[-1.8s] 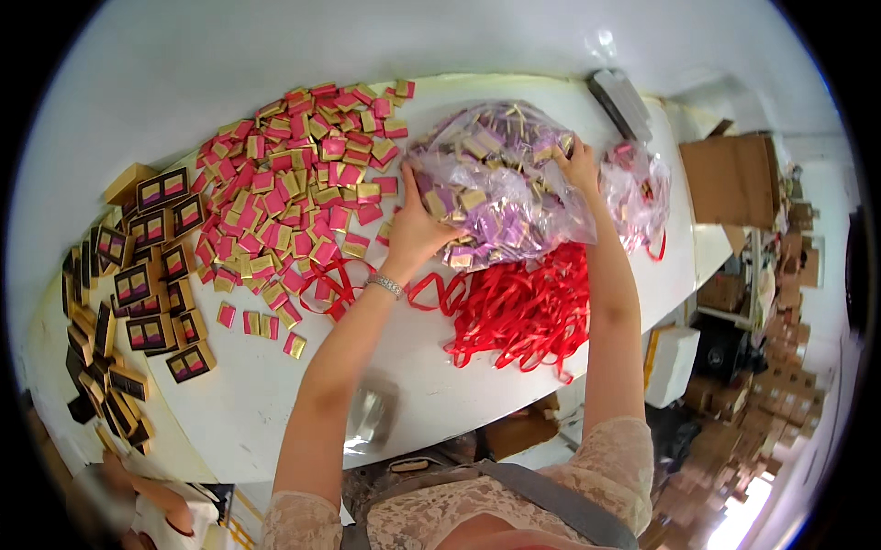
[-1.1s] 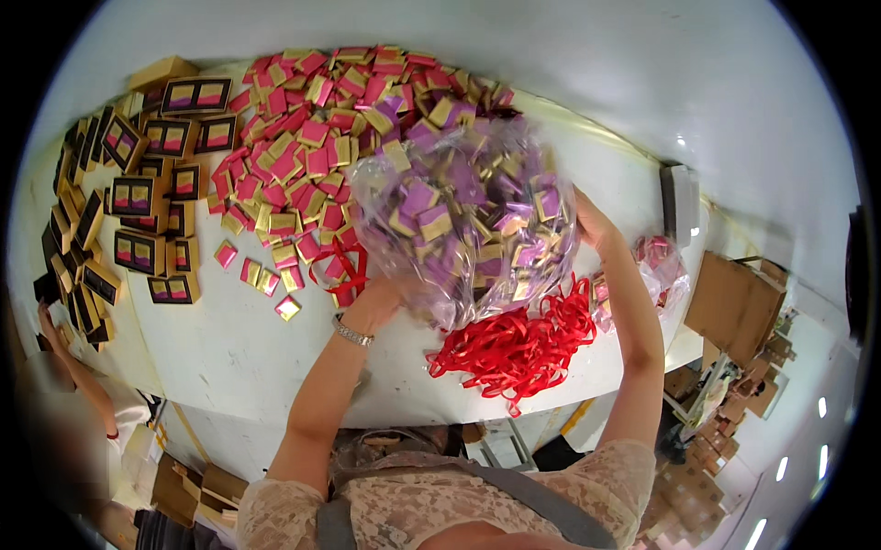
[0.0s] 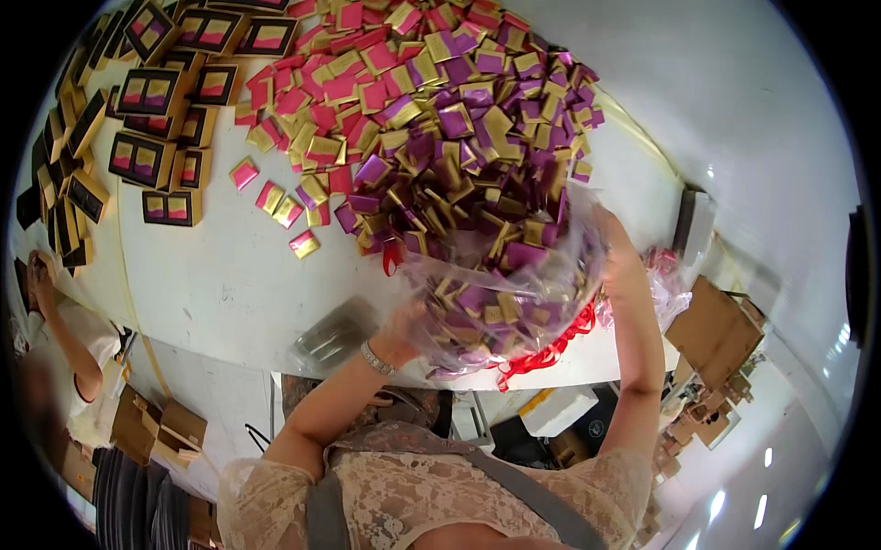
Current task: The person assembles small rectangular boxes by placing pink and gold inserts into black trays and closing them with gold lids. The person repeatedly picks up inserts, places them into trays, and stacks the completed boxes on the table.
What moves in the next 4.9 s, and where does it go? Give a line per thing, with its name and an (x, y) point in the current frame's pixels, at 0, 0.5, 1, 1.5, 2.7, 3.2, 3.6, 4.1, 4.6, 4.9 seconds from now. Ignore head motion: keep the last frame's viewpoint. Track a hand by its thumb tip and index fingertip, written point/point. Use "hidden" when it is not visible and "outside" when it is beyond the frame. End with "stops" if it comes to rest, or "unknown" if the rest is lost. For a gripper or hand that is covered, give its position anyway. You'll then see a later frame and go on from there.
clear plastic bag of purple and gold inserts: (502, 289) (536, 291) (618, 308) (694, 233) (649, 209) stops
clear plastic lid: (335, 334) (335, 334) (335, 334) (335, 334) (319, 345) (298, 319) (302, 326) stops
gold box with black tray: hidden hidden hidden hidden (88, 200) (88, 200) (75, 197) (239, 272) (238, 279) (234, 279)
left hand: (426, 295)/(459, 276) (418, 320)/(456, 327) (519, 295)/(513, 243) (745, 198)/(741, 178) (235, 324)/(237, 308) (192, 176)/(170, 151) (125, 189)/(108, 169) (243, 270)/(244, 254) (252, 274)/(220, 222) (258, 270)/(213, 224)
right hand: (585, 202)/(559, 199) (651, 245)/(628, 226) (701, 334)/(694, 289) (712, 293)/(719, 293) (347, 357)/(321, 328) (306, 332)/(307, 299) (314, 316)/(316, 301) (306, 178)/(285, 169) (262, 252)/(240, 245) (245, 273)/(236, 258)

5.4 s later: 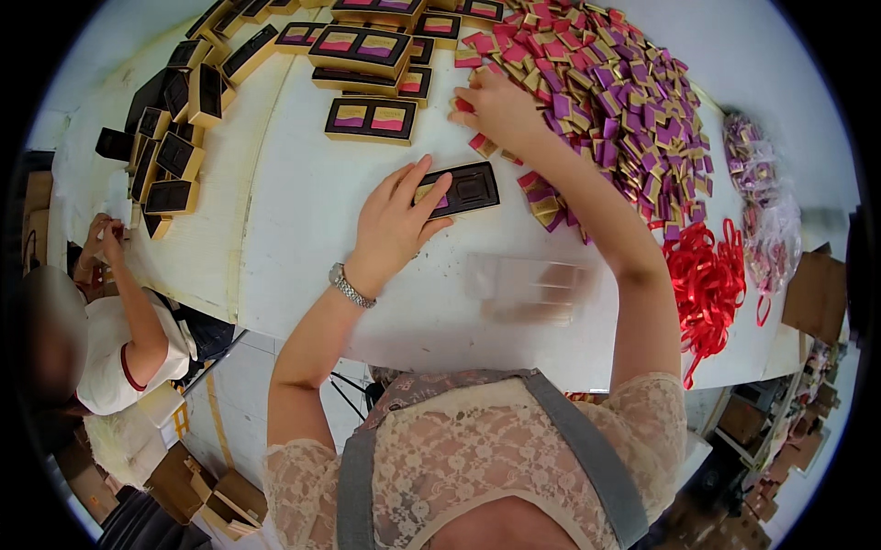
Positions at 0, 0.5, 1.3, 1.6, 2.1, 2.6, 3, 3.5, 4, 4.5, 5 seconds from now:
gold box with black tray: (454, 191) (443, 186) outside outside outside outside hidden hidden hidden hidden hidden
gold box with black tray: (207, 94) (207, 94) (200, 88) (355, 190) (449, 214) (458, 217) (459, 217) (457, 216) (463, 215) (458, 213) outside
gold box with black tray: hidden hidden hidden (169, 201) (169, 201) (169, 201) (169, 201) (169, 201) (169, 201) (169, 201) (214, 224)
gold box with black tray: hidden hidden hidden hidden hidden hidden (177, 159) (177, 159) (177, 159) (177, 159) (229, 183)
pink and gold insert: (464, 102) (455, 180) hidden hidden hidden hidden hidden hidden hidden hidden hidden
pink and gold insert: hidden hidden (482, 151) (481, 158) (440, 210) (441, 232) (438, 220) (437, 218) (443, 214) (450, 211) hidden
purple and gold insert: hidden hidden hidden hidden hidden (555, 119) (526, 156) (483, 209) (474, 215) (483, 214) hidden
left hand: (444, 222)/(447, 178) (436, 217)/(435, 170) (212, 107)/(195, 91) (317, 202)/(325, 172) (449, 244)/(424, 171) (439, 245)/(458, 201) (434, 230)/(454, 194) (437, 237)/(444, 215) (435, 244)/(444, 212) (314, 178)/(286, 141) (253, 210)/(227, 185)
right hand: (457, 106)/(464, 99) (469, 185)/(458, 166) (381, 7)/outside (486, 166)/(473, 146) (471, 226)/(444, 217) (535, 127)/(547, 108) (518, 184)/(507, 175) (480, 223)/(455, 190) (495, 227)/(479, 190) (493, 237)/(472, 200) (409, 22)/outside

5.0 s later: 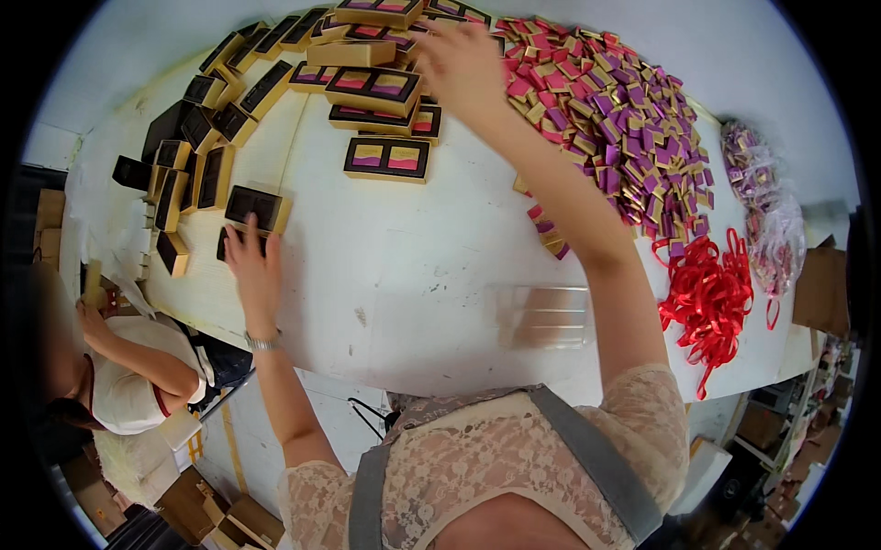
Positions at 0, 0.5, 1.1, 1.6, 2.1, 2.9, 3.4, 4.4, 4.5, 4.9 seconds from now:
gold box with black tray: (241, 247) (457, 226) (515, 231) (505, 229) (468, 223) (454, 213) (453, 215) (371, 146) stops
gold box with black tray: (257, 209) (279, 257) (279, 257) (279, 257) (279, 257) (279, 257) (279, 257) (418, 257) (465, 235) (492, 216)
pink and gold insert: hidden (492, 168) (497, 203) (489, 228) (444, 223) (435, 211) (435, 214) (350, 136) stops
purple and gold insert: hidden hidden hidden hidden hidden hidden (471, 209) (387, 141) stops
left hand: (278, 236)/(254, 210) (438, 255)/(448, 231) (484, 244)/(492, 167) (492, 262)/(490, 179) (450, 251)/(462, 213) (448, 232)/(454, 193) (447, 240)/(439, 185) (402, 288)/(398, 229) (442, 263)/(449, 208) (473, 242)/(478, 186)
right hand: (430, 59)/(424, 35) (493, 167)/(481, 144) (505, 208)/(495, 184) (491, 255)/(493, 233) (563, 122)/(564, 114) (428, 359)/(416, 354) (482, 223)/(472, 193) (549, 135)/(551, 119) (560, 144)/(557, 128) (482, 248)/(477, 228)

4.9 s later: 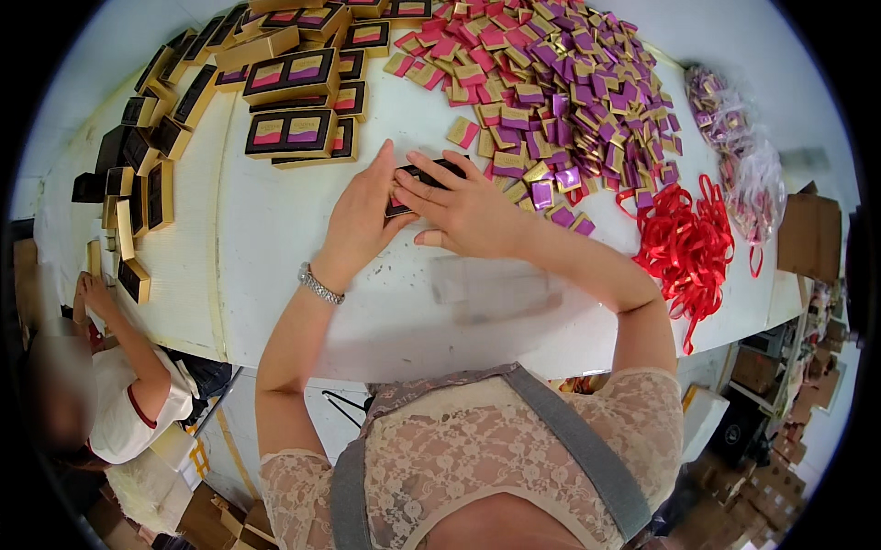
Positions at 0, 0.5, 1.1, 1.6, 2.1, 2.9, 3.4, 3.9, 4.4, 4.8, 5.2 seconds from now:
gold box with black tray: (427, 186) (427, 181) (417, 198) (275, 113) stops
gold box with black tray: hidden hidden hidden (303, 236) (418, 180) (423, 183) (419, 186) (365, 171) (290, 38) stops
gold box with black tray: (160, 194) (160, 194) (161, 195) (230, 192) (247, 195) (247, 195) (247, 195) (251, 201) (385, 205) (423, 182) (429, 190)
pink and gold insert: (402, 192) (409, 183) (394, 201) (251, 117) stops
purple and gold insert: hidden hidden (434, 195) (288, 108) stops
pink and gold insert: hidden hidden hidden hidden (421, 74) (408, 187) (402, 189) (340, 167) hidden hidden hidden
purple and gold insert: hidden hidden hidden hidden hidden hidden (438, 187) (395, 159) hidden hidden hidden
left hand: (414, 216)/(407, 156) (411, 211)/(418, 172) (168, 188)/(141, 186) (312, 259)/(279, 210) (404, 213)/(404, 161) (404, 212)/(416, 179) (397, 213)/(407, 185) (256, 224)/(258, 184) (382, 238)/(385, 195) (411, 210)/(401, 153) (417, 219)/(421, 176)
right hand: (422, 221)/(413, 200) (478, 158)/(460, 139) (442, 221)/(433, 195) (354, 94)/(340, 76) (430, 89)/(428, 78) (520, 63)/(520, 52) (445, 200)/(434, 183) (398, 179)/(378, 149) (465, 82)/(455, 69) (407, 228)/(402, 200) (534, 83)/(516, 68)

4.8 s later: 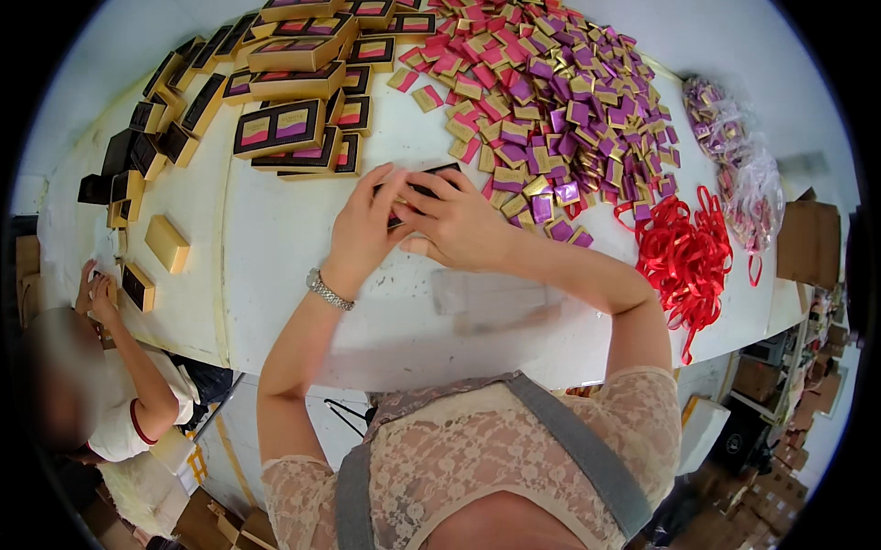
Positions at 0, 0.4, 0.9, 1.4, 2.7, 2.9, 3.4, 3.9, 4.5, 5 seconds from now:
gold box with black tray: (424, 195) (429, 203) (424, 210) (297, 38) hidden hidden hidden hidden hidden hidden
gold box with black tray: (167, 243) (167, 243) (167, 243) (212, 233) (396, 215) (399, 213) (415, 208) (422, 203) (405, 220) (256, 113)
purple and gold insert: hidden (535, 79) (443, 212) (314, 30) hidden hidden hidden hidden hidden hidden
purple and gold insert: hidden hidden hidden hidden hidden hidden hidden (433, 188) (433, 212) hidden
left hand: (412, 223)/(402, 167) (417, 232)/(422, 189) (348, 218)/(337, 177) (228, 252)/(207, 232) (407, 236)/(348, 155) (406, 236)/(352, 159) (399, 235)/(399, 192) (402, 234)/(398, 189) (184, 196)/(157, 190) (234, 282)/(216, 254)
right hand: (408, 241)/(403, 213) (532, 98)/(514, 83) (449, 224)/(438, 193) (310, 66)/(311, 31) (402, 211)/(392, 217) (405, 217)/(397, 207) (509, 86)/(520, 71) (453, 179)/(446, 162) (433, 232)/(425, 198) (331, 109)/(347, 78)

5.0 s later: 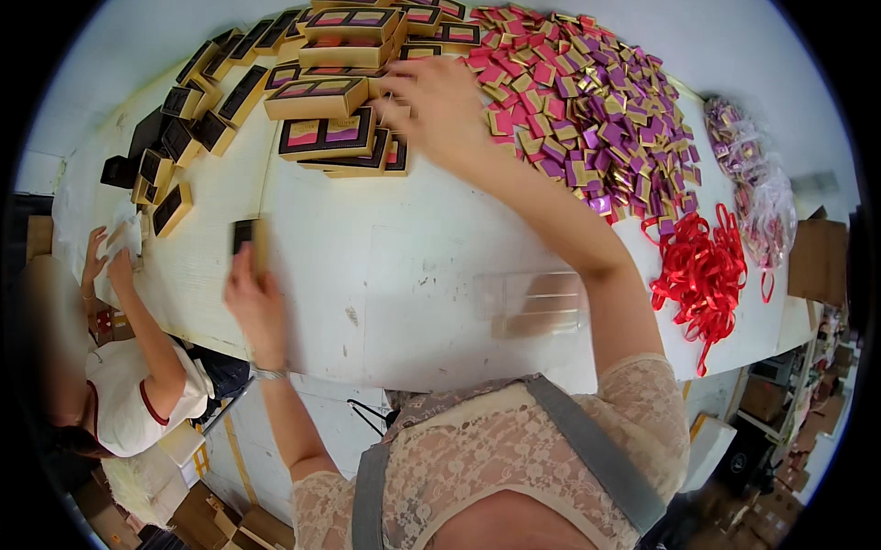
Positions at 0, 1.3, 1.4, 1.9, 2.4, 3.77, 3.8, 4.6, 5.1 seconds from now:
gold box with black tray: (251, 247) (454, 219) (455, 220) (410, 245) (355, 193) stops
gold box with black tray: hidden (171, 210) (171, 210) (171, 210) (307, 279) (473, 215) (473, 215) (352, 197) (324, 156)
gold box with black tray: hidden hidden hidden hidden hidden hidden hidden (147, 172) (297, 287)
pink and gold insert: hidden (439, 223) (436, 224) (387, 249) (334, 194) stops
purple and gold insert: hidden hidden (481, 192) (425, 191) (371, 192) stops
pink and gold insert: hidden hidden hidden hidden hidden (453, 215) (453, 215) (327, 198) (299, 153)
purple and gold insert: hidden hidden hidden hidden hidden hidden hidden (384, 193) (338, 155)
left hand: (265, 274)/(248, 244) (447, 246)/(449, 207) (448, 247)/(451, 207) (259, 169)/(244, 159) (314, 296)/(282, 274) (455, 246)/(467, 214) (454, 246)/(466, 215) (200, 147)/(176, 129) (312, 319)/(299, 281)
right hand: (384, 109)/(401, 80) (532, 124)/(531, 113) (498, 194)/(488, 177) (435, 262)/(420, 239) (468, 130)/(475, 116) (555, 159)/(550, 140) (555, 162)/(548, 143) (391, 219)/(377, 188) (496, 123)/(487, 110)

